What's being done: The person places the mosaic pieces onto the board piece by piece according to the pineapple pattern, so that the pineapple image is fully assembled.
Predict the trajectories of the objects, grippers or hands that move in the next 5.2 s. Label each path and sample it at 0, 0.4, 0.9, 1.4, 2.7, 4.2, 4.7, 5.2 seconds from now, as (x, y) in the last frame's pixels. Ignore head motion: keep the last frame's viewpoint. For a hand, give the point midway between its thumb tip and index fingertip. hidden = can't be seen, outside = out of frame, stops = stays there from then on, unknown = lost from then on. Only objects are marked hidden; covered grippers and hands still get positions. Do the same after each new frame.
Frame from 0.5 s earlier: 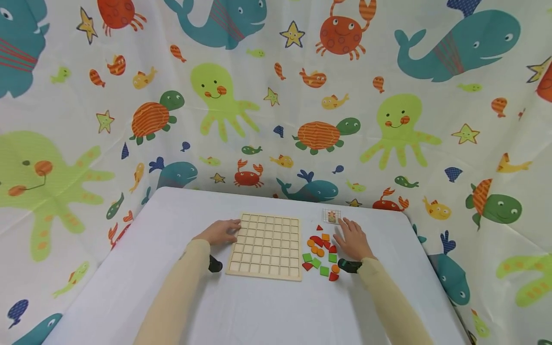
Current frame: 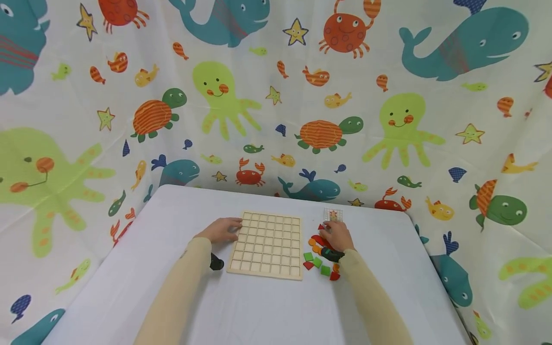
small red triangle tile: (321, 227) (323, 226) (322, 225) (317, 222) (274, 223) stops
right hand: (317, 229) (314, 229) (313, 227) (307, 224) (264, 225) (265, 226) (264, 226) (270, 222)

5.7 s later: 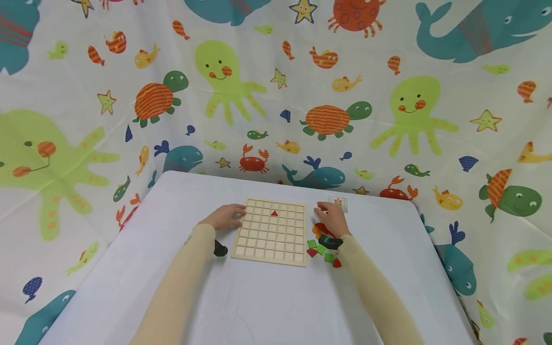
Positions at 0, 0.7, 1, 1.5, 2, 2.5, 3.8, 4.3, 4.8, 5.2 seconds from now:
orange square tile: (330, 224) (330, 224) (331, 223) (333, 221) (333, 221) (331, 212) (273, 220) stops
right hand: (311, 207) (328, 226) (328, 225) (330, 224) (327, 223) (323, 214) (267, 222) (266, 221) (266, 222) (276, 217)

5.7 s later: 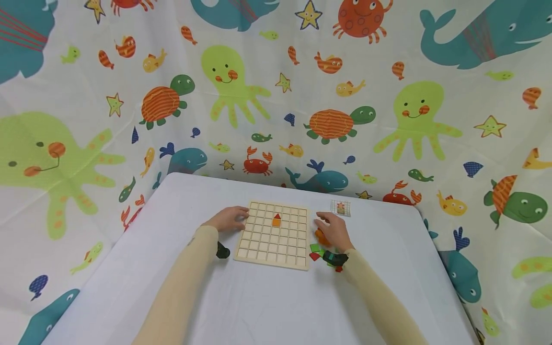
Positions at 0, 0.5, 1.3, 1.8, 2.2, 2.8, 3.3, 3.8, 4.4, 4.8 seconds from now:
red quarter-circle tile: (335, 235) (335, 235) (335, 235) (335, 235) (335, 231) (336, 228) (335, 227) (335, 227) (319, 219) (294, 221)
right hand: (311, 218) (338, 224) (338, 236) (335, 239) (333, 233) (330, 230) (329, 230) (328, 229) (312, 221) (287, 224)

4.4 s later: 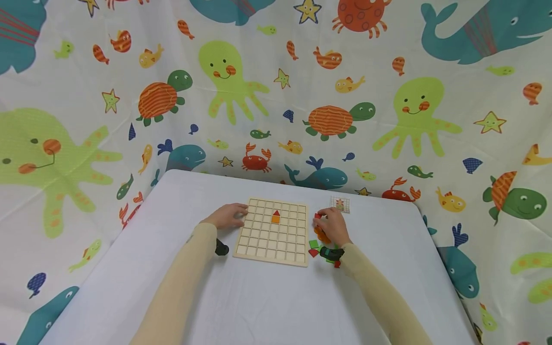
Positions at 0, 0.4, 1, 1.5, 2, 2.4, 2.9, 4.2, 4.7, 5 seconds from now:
red quarter-circle tile: (318, 217) (293, 218) (286, 221) stops
red quarter-circle tile: (342, 237) (342, 237) (342, 237) (342, 237) (342, 237) (342, 237) hidden (339, 228) (334, 223) (307, 216)
right hand: (311, 218) (286, 221) (279, 223) (278, 221) (275, 221) (275, 220) (311, 221) (331, 230) (327, 226) (301, 218)

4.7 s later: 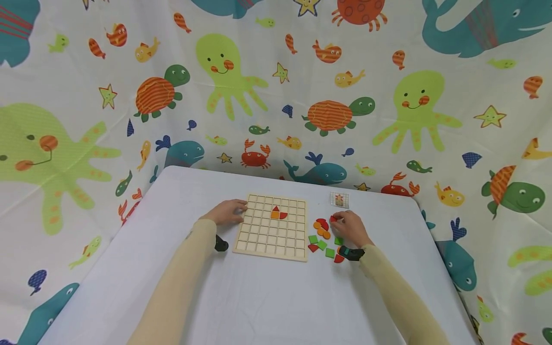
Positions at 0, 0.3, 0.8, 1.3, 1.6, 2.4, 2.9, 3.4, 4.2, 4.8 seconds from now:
red quarter-circle tile: (334, 218) (307, 212) (268, 211) stops
orange round tile: (326, 235) (326, 235) (326, 235) (326, 235) (326, 235) (326, 235) (326, 235) (326, 235) (327, 234) (318, 226)
right hand: (327, 222) (300, 214) (261, 213) (259, 214) (260, 213) (282, 211) (321, 220) (324, 235) (321, 236) (311, 228)

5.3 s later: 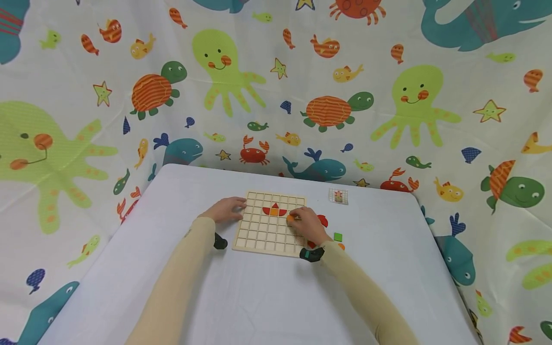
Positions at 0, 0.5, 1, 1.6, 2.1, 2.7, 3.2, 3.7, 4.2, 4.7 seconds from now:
orange round tile: (291, 218) (276, 219) stops
right hand: (284, 219) (269, 220) (268, 221) (267, 220) (268, 220) (294, 221) (314, 224) (320, 219) (315, 217) (316, 215)

